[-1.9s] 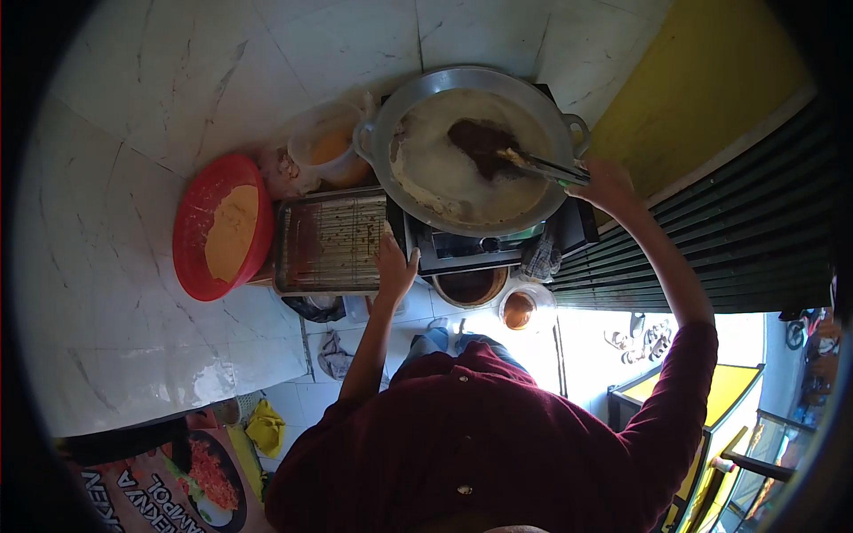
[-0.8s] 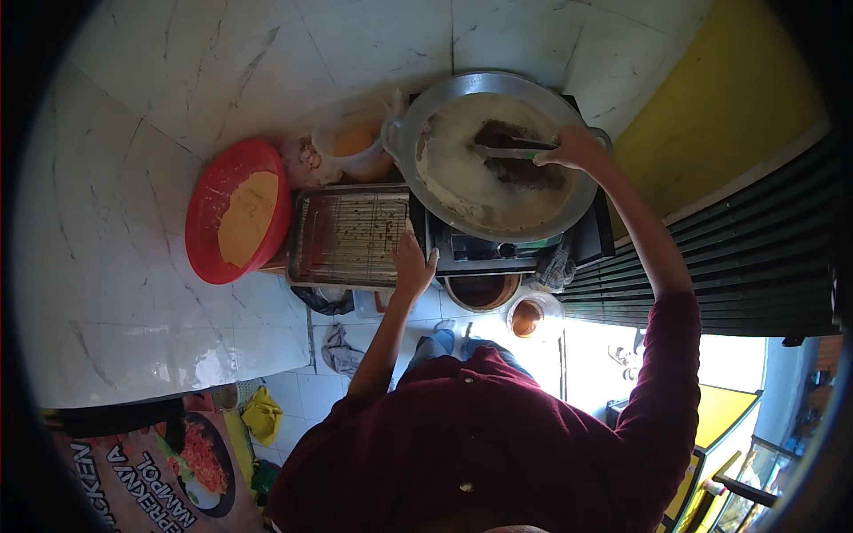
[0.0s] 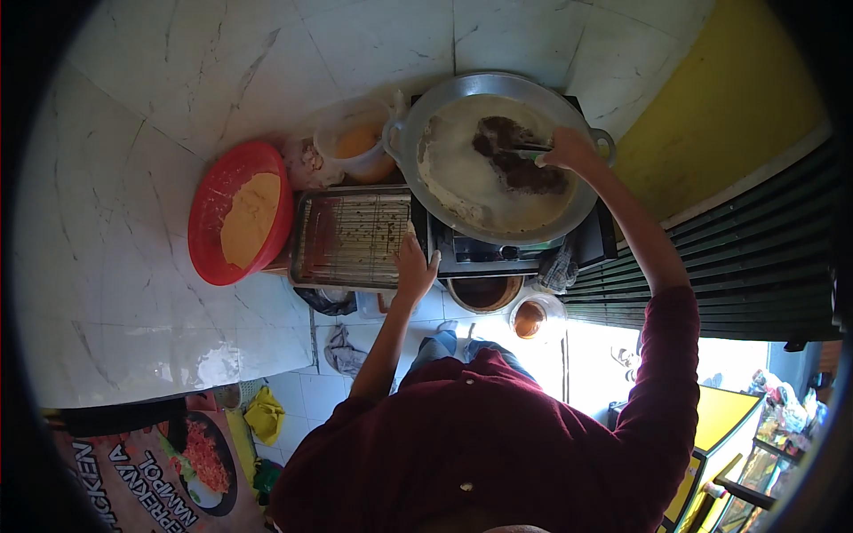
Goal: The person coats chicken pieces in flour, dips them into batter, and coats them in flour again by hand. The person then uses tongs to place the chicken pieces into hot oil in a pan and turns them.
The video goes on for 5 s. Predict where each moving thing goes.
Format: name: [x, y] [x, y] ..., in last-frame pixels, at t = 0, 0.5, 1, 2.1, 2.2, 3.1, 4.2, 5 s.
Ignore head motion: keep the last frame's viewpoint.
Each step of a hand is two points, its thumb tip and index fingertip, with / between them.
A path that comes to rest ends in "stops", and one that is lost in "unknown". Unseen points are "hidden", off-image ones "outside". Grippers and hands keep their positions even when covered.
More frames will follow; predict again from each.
metal tongs with green grips: [533, 152] [536, 162] [560, 173] [536, 165] [541, 166] [573, 177] [593, 175] [599, 182]
golden fried chicken piece: hidden [484, 146] [509, 155] [492, 153] [492, 155] hidden hidden hidden
right hand: [541, 164]/[558, 148] [559, 185]/[569, 161] [587, 199]/[600, 174] [565, 179]/[584, 180] [566, 180]/[585, 178] [597, 193]/[602, 174] [620, 192]/[632, 200] [620, 206]/[632, 189]

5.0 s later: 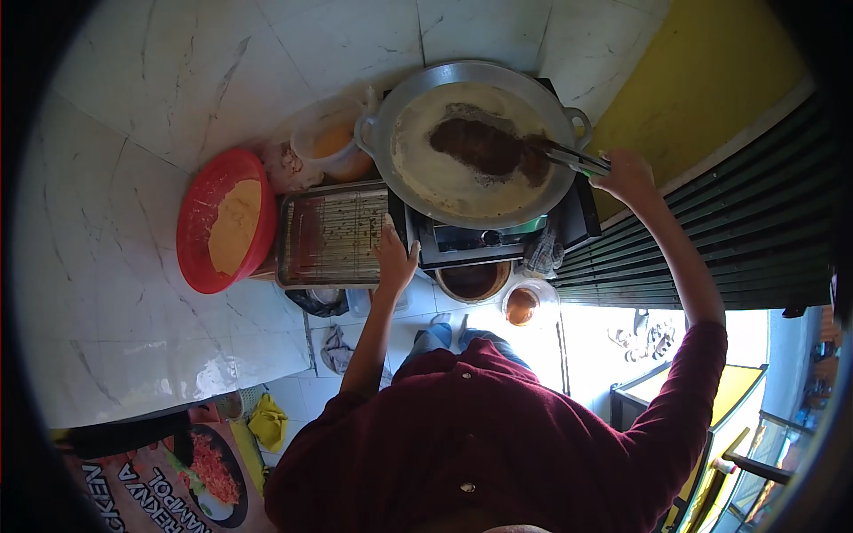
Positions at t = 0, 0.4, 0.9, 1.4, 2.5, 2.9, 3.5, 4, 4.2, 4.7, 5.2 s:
metal tongs with green grips: [573, 159] [563, 150] [510, 157] [517, 158] [543, 182] [545, 182] [516, 185] [534, 188] [531, 190] [563, 197] [554, 199]
golden fried chicken piece: hidden hidden hidden hidden [476, 165] [475, 163] [473, 159] [471, 156] [470, 162] [501, 182] hidden
right hand: [597, 181]/[608, 163] [584, 173]/[597, 158] [529, 175]/[537, 156] [537, 177]/[545, 154] [568, 185]/[582, 196] [575, 193]/[591, 199] [536, 203]/[548, 181] [561, 210]/[575, 194] [566, 204]/[573, 211] [589, 195]/[596, 214] [580, 220]/[596, 202]

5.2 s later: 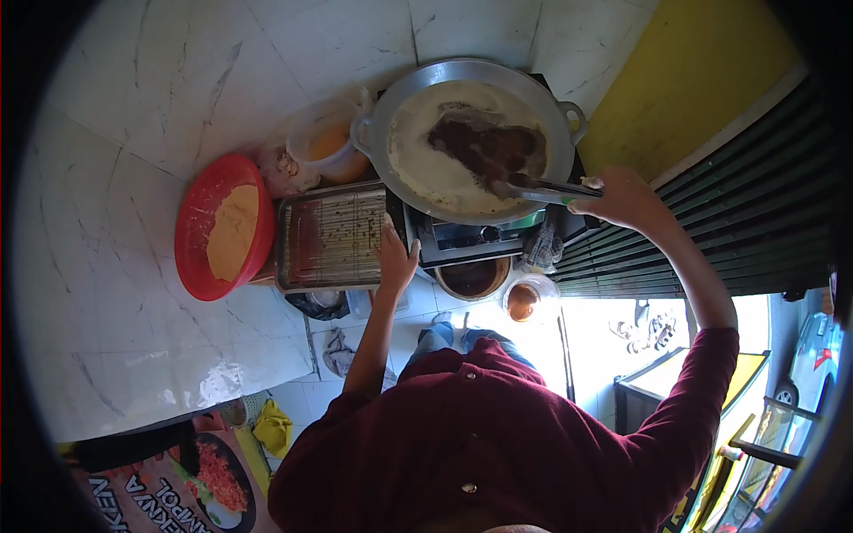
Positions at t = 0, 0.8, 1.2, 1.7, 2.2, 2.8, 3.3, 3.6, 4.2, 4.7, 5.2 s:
metal tongs with green grips: [553, 192] [555, 199] [567, 178] [543, 133] [549, 145] [561, 161] [556, 143] [521, 143] [530, 155] [534, 184] [555, 182]
golden fried chicken piece: hidden hidden hidden hidden [493, 131] [510, 140] hidden hidden hidden [483, 177] hidden
right hand: [579, 211]/[594, 194] [581, 217]/[594, 216] [591, 200]/[601, 188] [579, 150]/[580, 138] [576, 165]/[583, 152] [592, 173]/[601, 183] [580, 163]/[593, 148] [538, 164]/[551, 149] [550, 169]/[561, 157] [567, 190]/[576, 199] [579, 198]/[589, 193]

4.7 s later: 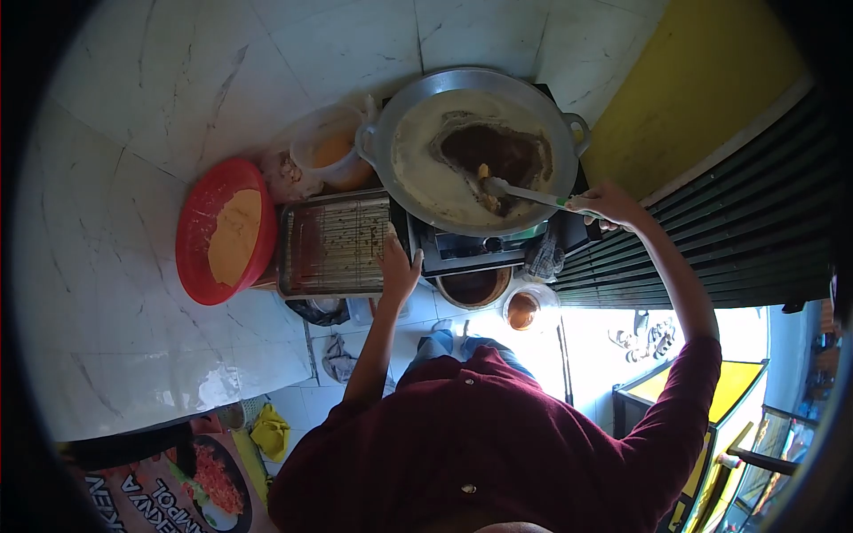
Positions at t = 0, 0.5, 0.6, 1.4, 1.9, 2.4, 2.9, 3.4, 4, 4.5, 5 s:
metal tongs with green grips: [538, 197] [559, 195] [562, 191] [549, 199] [567, 198] [569, 193] [583, 207] [491, 172] [333, 254] [353, 250] [348, 255]
right hand: [571, 203]/[579, 213] [582, 212]/[593, 207] [583, 207]/[595, 197] [563, 215]/[576, 204] [587, 222]/[597, 204] [595, 226]/[605, 205] [607, 237]/[615, 215] [538, 227]/[542, 205] [343, 286]/[359, 262] [346, 280]/[365, 248] [338, 267]/[346, 261]

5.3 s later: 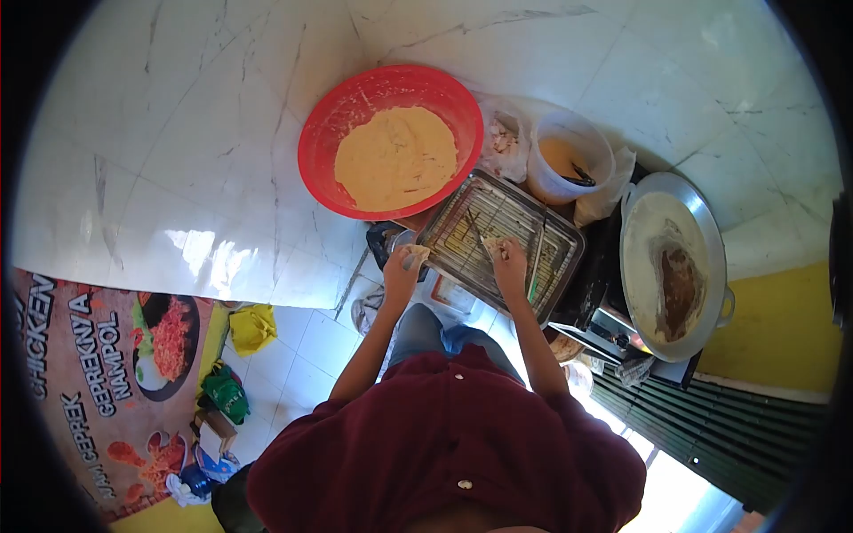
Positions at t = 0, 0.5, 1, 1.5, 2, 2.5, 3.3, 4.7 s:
small black tongs: [580, 176] [580, 176] [580, 176] [580, 176] [580, 176] [580, 176] [580, 176] [567, 164]
left hand: [422, 255]/[418, 250] [355, 174]/[351, 171] [375, 150]/[368, 147] [382, 157]/[370, 154] [377, 198]/[365, 190] [378, 187]/[368, 190] [506, 150]/[511, 128] [514, 148]/[516, 138]
right hand: [497, 249]/[498, 246] [416, 142]/[420, 148] [394, 129]/[389, 121] [421, 148]/[425, 138] [425, 185]/[431, 170] [420, 176]/[432, 171] [575, 160]/[585, 152] [563, 177]/[578, 185]

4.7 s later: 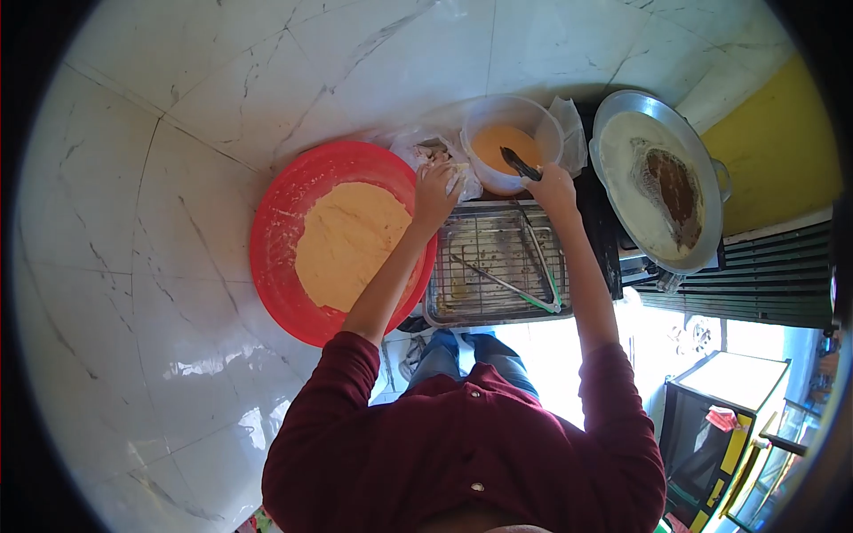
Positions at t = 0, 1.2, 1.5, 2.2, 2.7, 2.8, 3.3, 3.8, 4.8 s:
small black tongs: [521, 165] [400, 274] [396, 272] [405, 259] [398, 255] [400, 259] [402, 265] [402, 258] [464, 220]
flour-coated chicken strip: hidden hidden hidden hidden hidden hidden [381, 272] [370, 272] [391, 192]
left hand: [461, 182]/[455, 169] [339, 308]/[329, 302] [338, 309]/[330, 303] [339, 309]/[330, 304] [339, 309]/[331, 303] [339, 309]/[331, 303] [340, 308]/[332, 303] [341, 308]/[332, 303] [347, 303]/[339, 294]
right hand: [525, 180]/[542, 177] [411, 279]/[410, 258] [407, 274]/[405, 254] [426, 263]/[439, 251] [416, 258]/[423, 245] [413, 261]/[415, 244] [415, 267]/[410, 248] [421, 261]/[427, 249] [491, 234]/[486, 240]

